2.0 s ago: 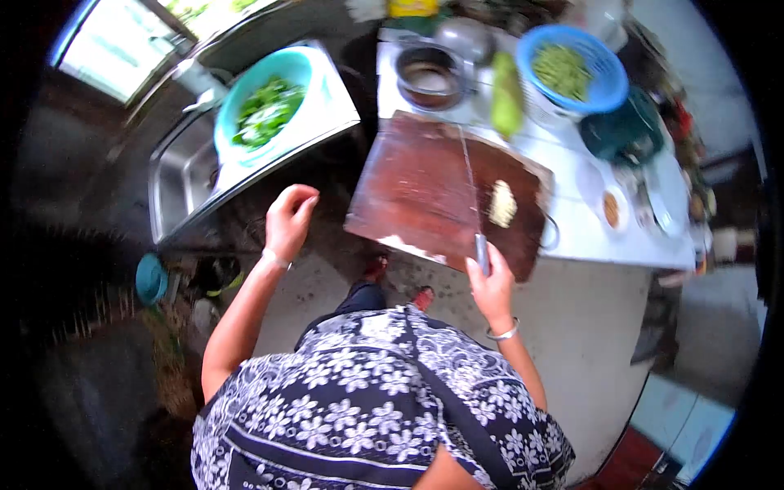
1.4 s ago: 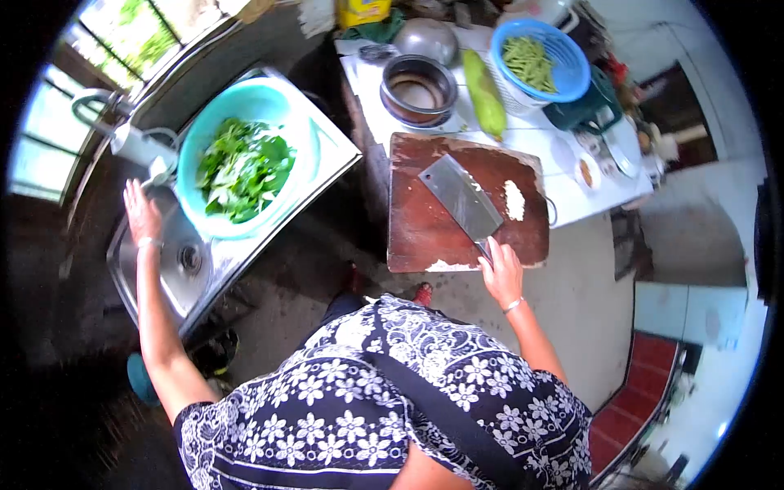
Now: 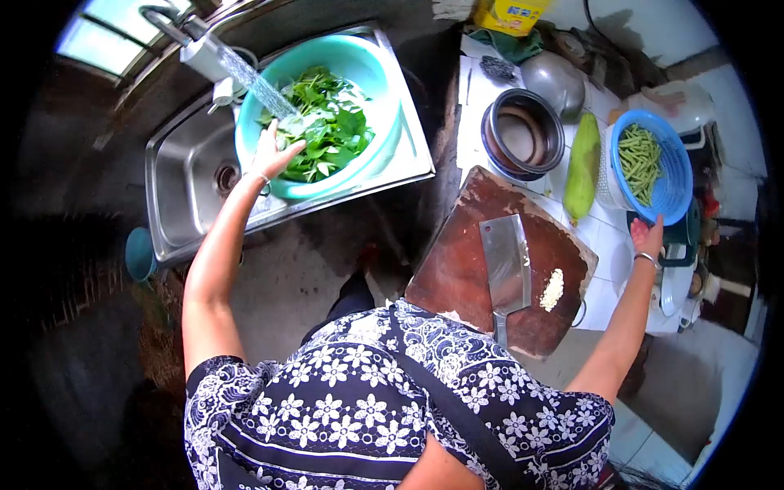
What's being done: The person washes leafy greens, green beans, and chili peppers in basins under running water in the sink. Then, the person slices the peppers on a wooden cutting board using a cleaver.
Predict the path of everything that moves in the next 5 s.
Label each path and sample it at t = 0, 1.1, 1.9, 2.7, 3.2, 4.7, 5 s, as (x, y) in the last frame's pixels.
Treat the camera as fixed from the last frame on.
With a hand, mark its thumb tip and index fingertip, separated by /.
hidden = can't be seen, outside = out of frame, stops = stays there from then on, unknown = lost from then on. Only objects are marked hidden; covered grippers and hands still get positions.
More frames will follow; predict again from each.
bunch of leafy greens: (318, 126) (337, 121) (323, 117) (328, 117) (329, 116) (346, 129) (346, 129)
large metal ladle with handle: (552, 83) (552, 83) (552, 83) (552, 84) (562, 78) (245, 124) (246, 115)
left hand: (301, 146)/(276, 119) (337, 119)/(323, 98) (328, 144)/(314, 109) (322, 146)/(311, 110) (324, 146)/(311, 110) (252, 187)/(266, 187) (262, 154)/(292, 156)
right hand: (658, 213)/(646, 216) (597, 242)/(593, 238) (557, 133)/(559, 136) (547, 126)/(555, 137) (569, 123)/(573, 129) (283, 166)/(285, 181) (271, 174)/(268, 186)

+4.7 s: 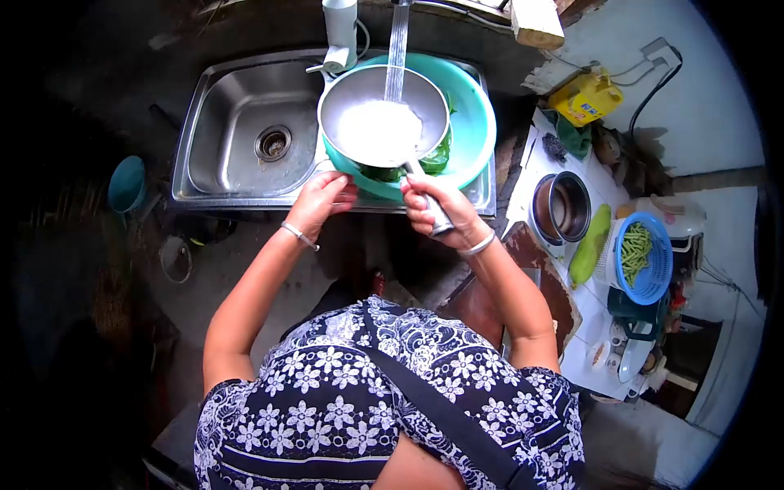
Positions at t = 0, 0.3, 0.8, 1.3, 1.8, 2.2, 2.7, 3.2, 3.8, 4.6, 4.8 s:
bunch of leafy greens: (429, 153) (429, 153) (429, 153) (407, 142) (412, 152) (408, 153) (416, 151) (407, 150) (409, 152) (418, 152) (436, 136)
large metal ladle with handle: (383, 116) (378, 106) (359, 106) (322, 104) (284, 130) (287, 144) (278, 148) (277, 151) (277, 150) (273, 147) (282, 144)
left hand: (345, 176)/(353, 180) (382, 151)/(402, 165) (345, 162)/(339, 152) (309, 166)/(290, 146) (283, 188)/(275, 182) (280, 196)/(275, 193) (278, 199)/(275, 197) (278, 202)/(274, 199) (275, 201)/(273, 201) (270, 201)/(259, 189) (260, 197)/(242, 170)
right hand: (413, 176)/(409, 190) (395, 177)/(387, 186) (355, 194)/(349, 207) (370, 156)/(396, 133) (392, 144)/(406, 116) (387, 182)/(399, 142) (431, 138)/(433, 119) (397, 168)/(414, 165) (417, 140)/(430, 109) (434, 138)/(438, 120) (450, 121)/(454, 102)

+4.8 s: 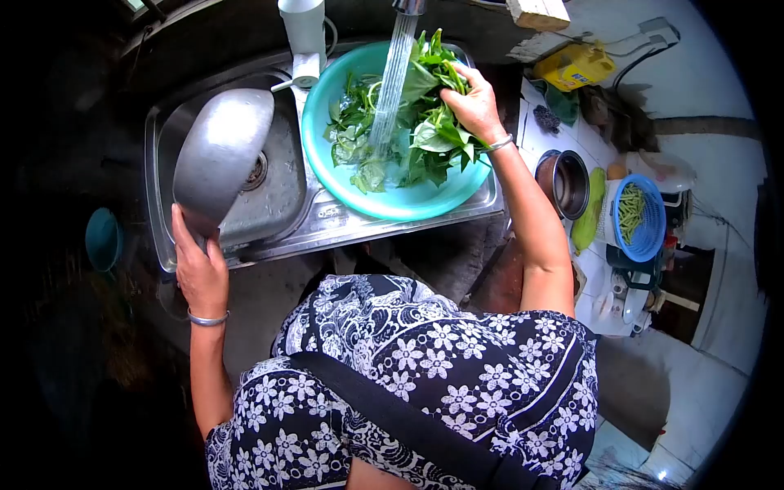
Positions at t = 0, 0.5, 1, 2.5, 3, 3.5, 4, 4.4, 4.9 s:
bunch of leafy greens: (423, 113) (440, 98) (473, 77) (229, 165) (225, 167) (214, 176) (203, 185) (195, 176) (209, 168)
large metal ladle with handle: (223, 153) (239, 152) (315, 166) (230, 181) (228, 181) (224, 179) (223, 186) (223, 178) (219, 166)
left hand: (207, 237)/(174, 205) (230, 237)/(196, 205) (306, 235)/(306, 232) (217, 248)/(227, 256) (218, 249)/(228, 257) (218, 248)/(227, 258) (223, 244)/(230, 256) (222, 236)/(231, 243) (210, 226)/(218, 235)
right hand: (443, 92)/(446, 69) (462, 82)/(469, 58) (509, 76)/(541, 33) (383, 167)/(374, 146) (348, 161)/(366, 131) (401, 137)/(398, 127) (333, 133)/(324, 111) (217, 199)/(203, 186) (361, 140)/(370, 130)

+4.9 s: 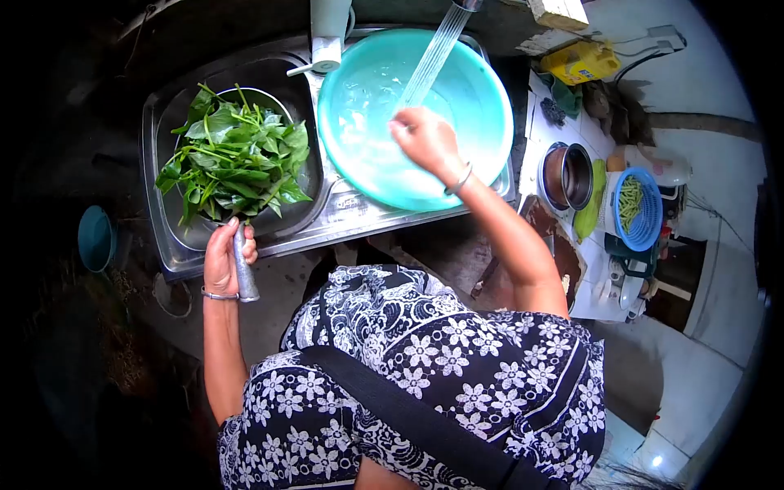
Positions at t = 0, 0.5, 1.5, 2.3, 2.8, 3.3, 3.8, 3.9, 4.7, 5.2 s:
bunch of leafy greens: (236, 157) (228, 156) (229, 149) (264, 151) stops
blue colander of green beans: (637, 208) (637, 208) (637, 208) (637, 208) (639, 211) (652, 212) (520, 131) (516, 133) (505, 139) (505, 139)
left hand: (230, 219)/(239, 228) (225, 202)/(230, 207) (229, 183)/(233, 191) (219, 188)/(224, 192) (207, 191)/(205, 191) (218, 183)/(208, 178) (305, 160)/(300, 152) (331, 164)/(325, 157) (437, 160)/(429, 148) (506, 166)/(501, 156)
right hand: (390, 128)/(397, 119) (398, 162)/(382, 149) (265, 186)/(263, 175) (610, 221)/(607, 222) (625, 229)/(617, 226) (634, 244)/(631, 242) (547, 167)/(539, 169) (535, 156)/(527, 164) (616, 223)/(607, 228) (618, 226)/(612, 224)

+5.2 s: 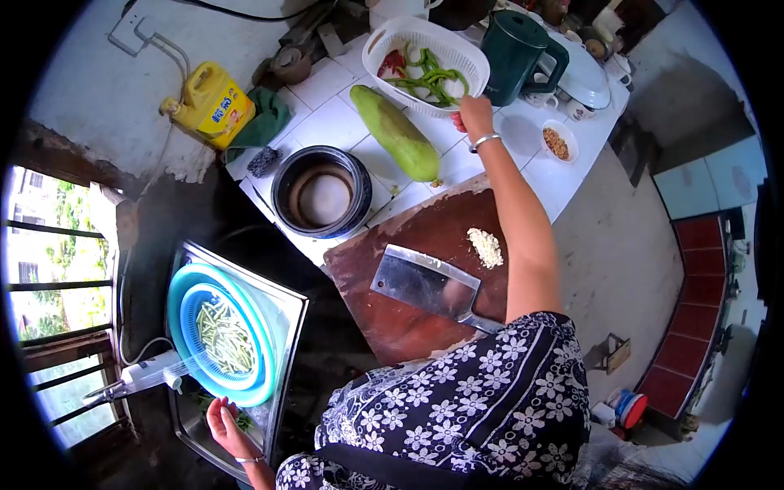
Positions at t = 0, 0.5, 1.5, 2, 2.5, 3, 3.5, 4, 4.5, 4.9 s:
white plastic basket: (425, 65) (270, 180) (243, 307) (235, 296) (224, 317) (204, 330) (205, 340) (205, 330) (205, 331) (213, 325)
bunch of green chili peppers: (430, 77) (279, 183) (254, 303) (256, 294) (242, 339) (227, 327) (223, 352) (212, 333) (215, 319) (222, 319)
small red chili peppers: (392, 62) (232, 225) (251, 282) (259, 302) (244, 333) (235, 346) (227, 358) (225, 359) (226, 357) (235, 351)
left hand: (222, 407)/(218, 398) (194, 357)/(184, 343) (266, 333)/(258, 326) (266, 313)/(255, 292) (236, 336)/(225, 318) (230, 324)/(201, 301) (229, 352)/(197, 326) (205, 313)/(195, 300) (218, 315)/(191, 297) (224, 310)/(209, 293)
right hand: (465, 98)/(459, 104) (351, 141)/(344, 147) (264, 261)/(263, 250) (268, 264)/(268, 251) (247, 280)/(259, 280) (211, 294)/(213, 283) (212, 304)/(215, 299) (215, 295)/(217, 289) (216, 296)/(215, 285) (227, 287)/(223, 274)

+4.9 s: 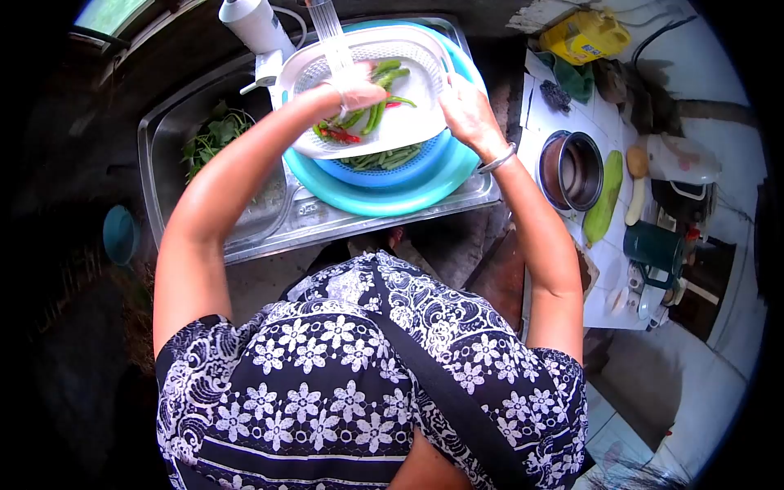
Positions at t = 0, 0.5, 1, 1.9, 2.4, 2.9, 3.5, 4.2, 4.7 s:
white plastic basket: (364, 92) (361, 90) (374, 91) (418, 91) (439, 87) (425, 54) (368, 53) (352, 67) (358, 80)
bunch of green chili peppers: (368, 100) (371, 106) (360, 99) (344, 71) (402, 133) (509, 266) (526, 262) stops
small red chili peppers: (339, 134) (374, 123) (377, 131) (386, 125) (411, 97) (392, 63) (344, 83) hidden hidden
left hand: (383, 99)/(376, 75) (398, 113)/(365, 75) (377, 90)/(378, 86) (347, 49)/(356, 59) (383, 131)/(386, 110) (531, 258)/(537, 237) (484, 253)/(499, 241) (368, 106)/(352, 98) (375, 129)/(369, 132)
right hand: (445, 92)/(440, 83) (440, 92)/(437, 87) (448, 94)/(449, 91) (465, 110)/(468, 114) (483, 88)/(472, 103) (473, 61)/(463, 73) (447, 61)/(445, 66) (431, 58)/(428, 61) (440, 63)/(442, 67)

